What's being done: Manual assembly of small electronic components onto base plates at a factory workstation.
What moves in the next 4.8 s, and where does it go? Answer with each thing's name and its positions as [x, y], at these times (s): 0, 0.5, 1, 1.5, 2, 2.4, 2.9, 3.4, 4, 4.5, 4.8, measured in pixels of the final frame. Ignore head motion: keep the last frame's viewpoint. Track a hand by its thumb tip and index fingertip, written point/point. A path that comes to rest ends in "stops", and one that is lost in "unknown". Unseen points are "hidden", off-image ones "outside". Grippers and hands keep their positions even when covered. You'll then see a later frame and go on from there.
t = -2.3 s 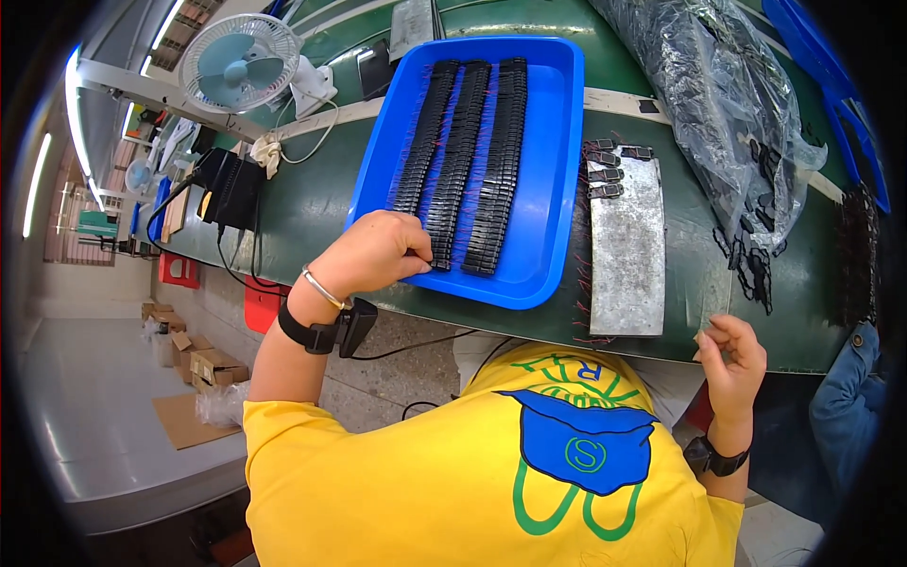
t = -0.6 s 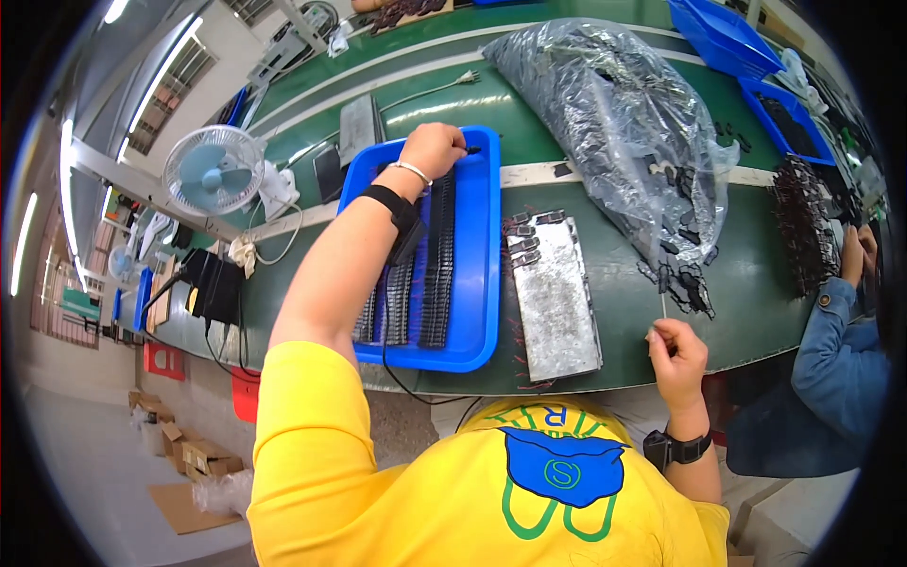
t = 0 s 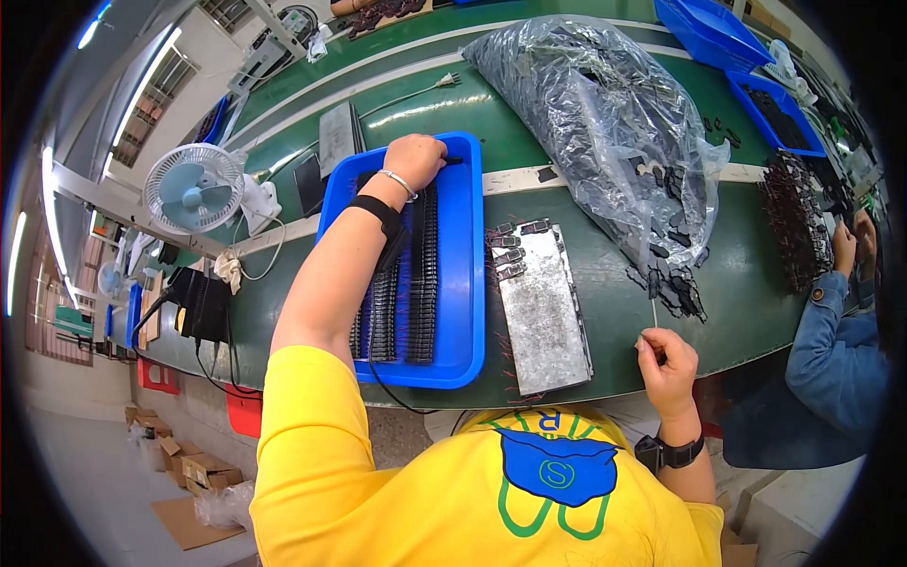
small wired speaker component: [512, 271] [512, 271] [516, 277] [544, 352] [553, 368] [558, 367] [552, 364] [549, 362] [547, 371] stops
left hand: [441, 163]/[439, 158] [434, 165]/[432, 157] [454, 379]/[457, 364] [524, 351]/[532, 337] [539, 357]/[543, 353] [542, 373]/[543, 364] [538, 371]/[540, 361] [534, 365]/[538, 345] [534, 372]/[536, 362] stops
right hand: [645, 341]/[646, 338] [600, 312]/[600, 297] [530, 287]/[527, 268] [550, 367]/[554, 346] [556, 380]/[561, 357] [561, 377]/[563, 353] [559, 379]/[561, 364] [560, 378]/[561, 363] [562, 387]/[561, 375] stops

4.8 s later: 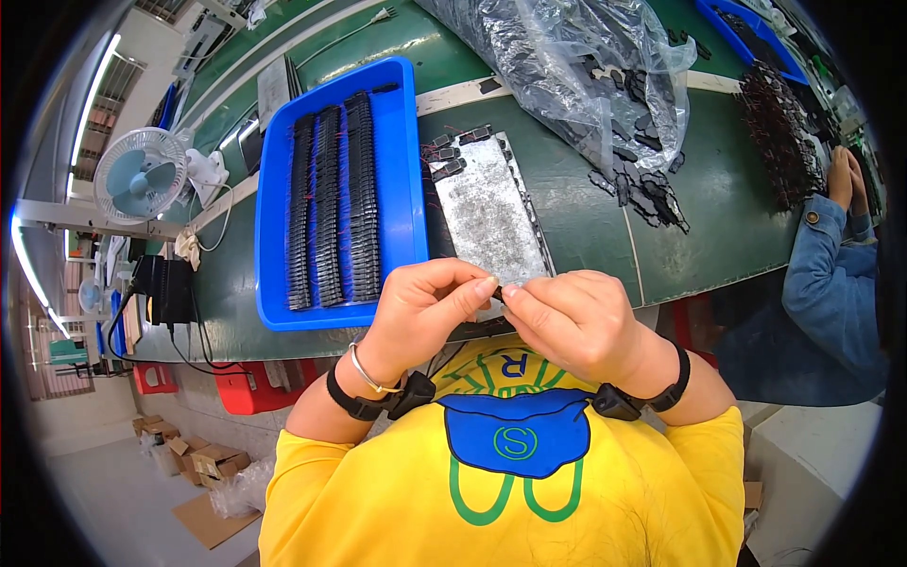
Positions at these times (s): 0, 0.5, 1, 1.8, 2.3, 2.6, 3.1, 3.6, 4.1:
small wired speaker component: [499, 292] [494, 305] [483, 321] [470, 311] [468, 315] [480, 304] [502, 292] [508, 295] [511, 300]
black plastic cover: hidden hidden hidden [617, 238] [606, 225] [613, 215] [515, 290] [518, 295] [518, 299]
left hand: [487, 286]/[492, 284] [478, 291]/[482, 300] [450, 297]/[456, 305] [434, 282]/[440, 294] [432, 284]/[438, 296] [443, 280]/[449, 292] [487, 276]/[493, 284] [485, 283]/[500, 291] [493, 306]/[500, 301]
right hand: [525, 307]/[515, 292] [520, 323]/[514, 306] [642, 215]/[650, 192] [651, 224]/[659, 203] [616, 235]/[619, 214] [620, 232]/[622, 211] [532, 306]/[522, 283] stops

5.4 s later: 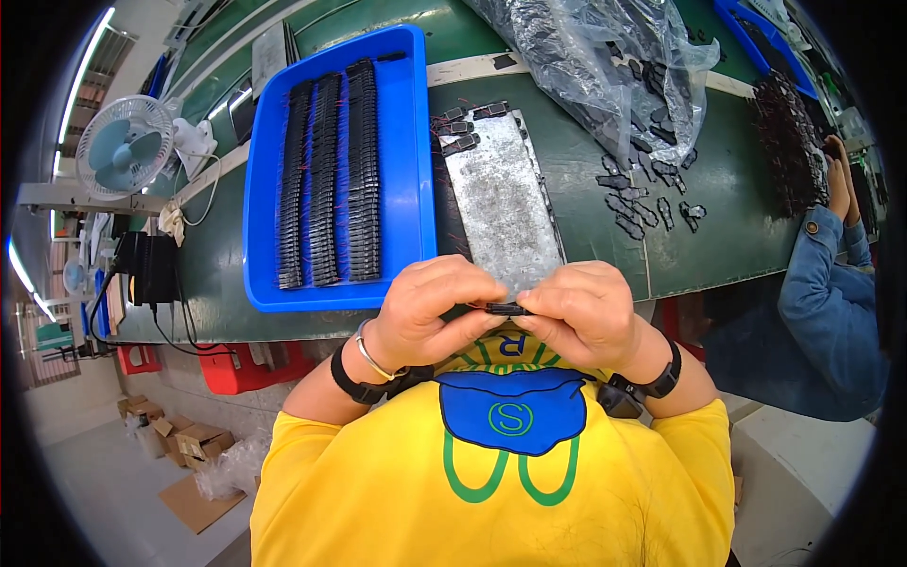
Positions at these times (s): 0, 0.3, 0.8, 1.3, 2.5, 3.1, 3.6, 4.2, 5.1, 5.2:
small wired speaker component: [503, 308] [504, 316] [515, 312] [512, 310] [481, 238] [525, 276] [527, 283] [449, 114] [387, 64] [393, 61]
black plastic cover: [506, 308] [507, 315] [517, 311] [515, 310] [485, 237] [530, 276] [533, 283] [452, 114] [389, 63] [394, 61]
left hand: [500, 317]/[498, 300] [498, 326]/[498, 307] [499, 326]/[501, 302] [501, 324]/[502, 298] [448, 241]/[459, 222] [499, 281]/[524, 259] [497, 299]/[522, 254] [434, 125]/[436, 107] [376, 66]/[372, 55] [377, 67]/[373, 54]
right hand: [520, 322]/[528, 304] [516, 329]/[526, 311] [520, 327]/[529, 306] [522, 319]/[529, 304] [530, 304]/[537, 279] [539, 287]/[543, 259] [546, 294]/[544, 277] [580, 262]/[584, 243] [585, 240]/[588, 226] [529, 201]/[529, 180]

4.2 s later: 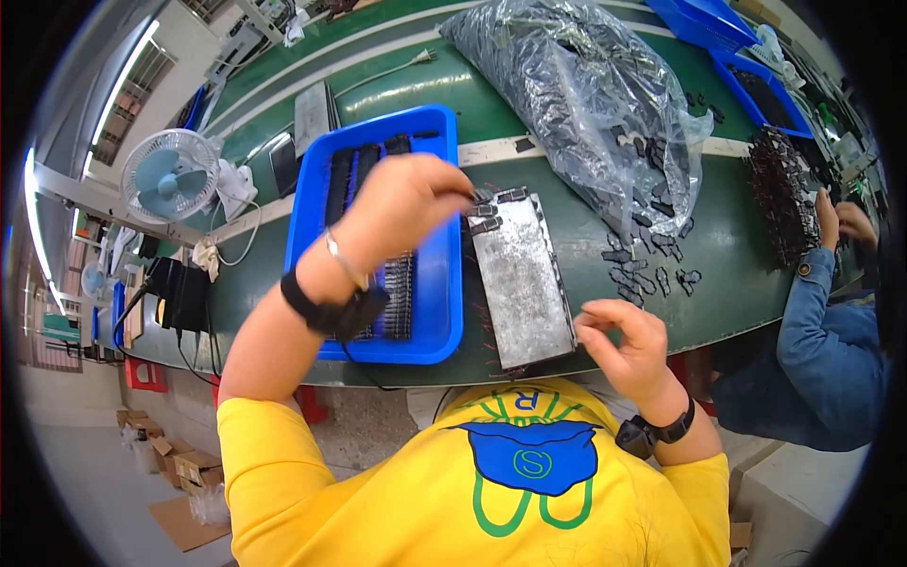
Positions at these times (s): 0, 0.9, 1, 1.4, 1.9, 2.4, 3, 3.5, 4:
small wired speaker component: [475, 198] [418, 139] stops
black plastic cover: [478, 198] [419, 139] stops
small wired speaker component: [486, 225] [486, 225] [486, 225] [484, 227] [514, 311] [528, 349] [532, 347] [545, 346] [540, 350]
left hand: [462, 207]/[464, 191] [407, 140]/[404, 128] [409, 142]/[406, 129] [439, 308]/[440, 286] [493, 317]/[498, 302] [517, 345]/[525, 333] [520, 358]/[528, 351] [520, 357]/[524, 346] [522, 355]/[527, 343]
right hand: [584, 329]/[587, 313] [589, 309]/[591, 297] [541, 277]/[541, 259] [499, 236]/[496, 220] [534, 318]/[536, 299] [539, 358]/[539, 337] [548, 359]/[547, 341] [541, 367]/[540, 342] [539, 360]/[540, 337]

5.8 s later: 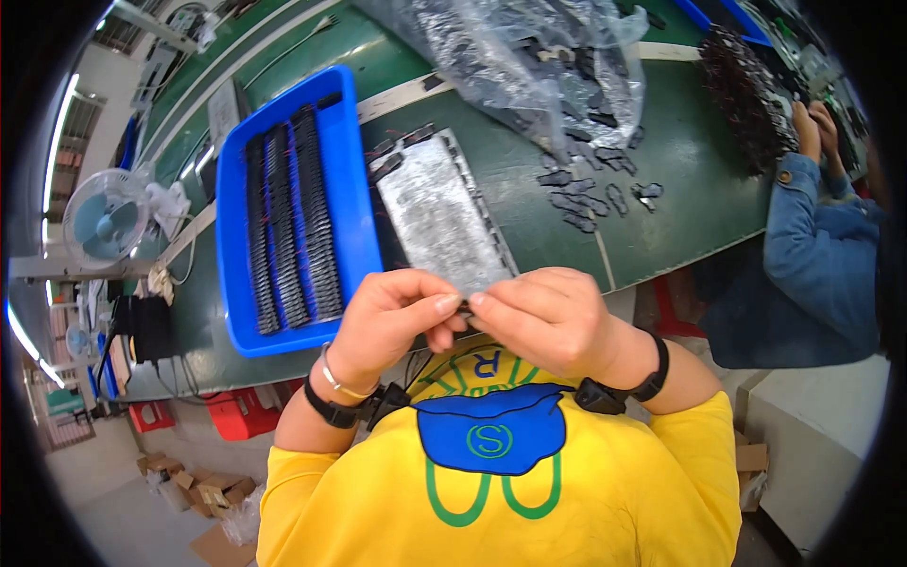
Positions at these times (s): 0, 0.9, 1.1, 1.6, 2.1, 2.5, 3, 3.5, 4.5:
small wired speaker component: [466, 306] [460, 330] [455, 330] [464, 331] [461, 329] [475, 321] [471, 306] [470, 305] [461, 316]
black plastic cover: hidden [606, 189] [614, 188] [652, 238] [637, 221] [649, 219] [479, 303] [474, 304] [465, 316]
left hand: [445, 298]/[454, 303] [425, 313]/[430, 317] [419, 316]/[424, 320] [428, 315]/[433, 319] [424, 315]/[431, 317] [438, 309]/[445, 313] [446, 300]/[456, 302] [446, 298]/[461, 302] [453, 332]/[448, 320]
right hand: [488, 316]/[483, 302] [614, 193]/[605, 176] [617, 194]/[612, 178] [646, 238]/[649, 221] [642, 230]/[645, 214] [656, 234]/[655, 214] [508, 326]/[493, 309] [501, 313]/[487, 293] [485, 323]/[473, 301]

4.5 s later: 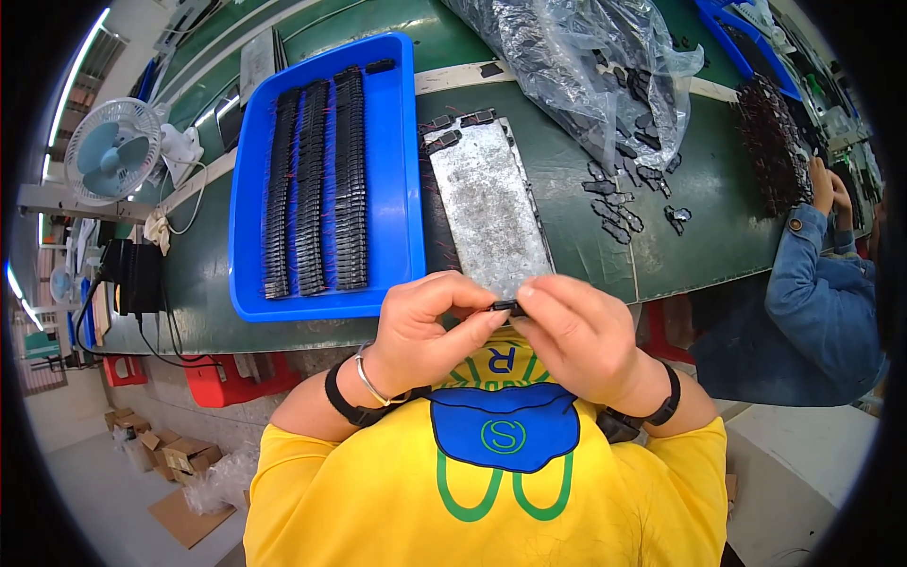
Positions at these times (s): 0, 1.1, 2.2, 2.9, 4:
small wired speaker component: [506, 305] [508, 329] [507, 323] [509, 334] [511, 324]
black plastic cover: [510, 305] [511, 329] [511, 323] [514, 334] [514, 324]
left hand: [492, 320]/[490, 307] [503, 342]/[500, 318] [499, 338]/[491, 321] [502, 346]/[499, 325] [499, 330]/[498, 311]
right hand: [528, 315]/[528, 290] [521, 337]/[527, 322] [519, 343]/[518, 309] [520, 341]/[531, 324] [510, 336]/[524, 318]

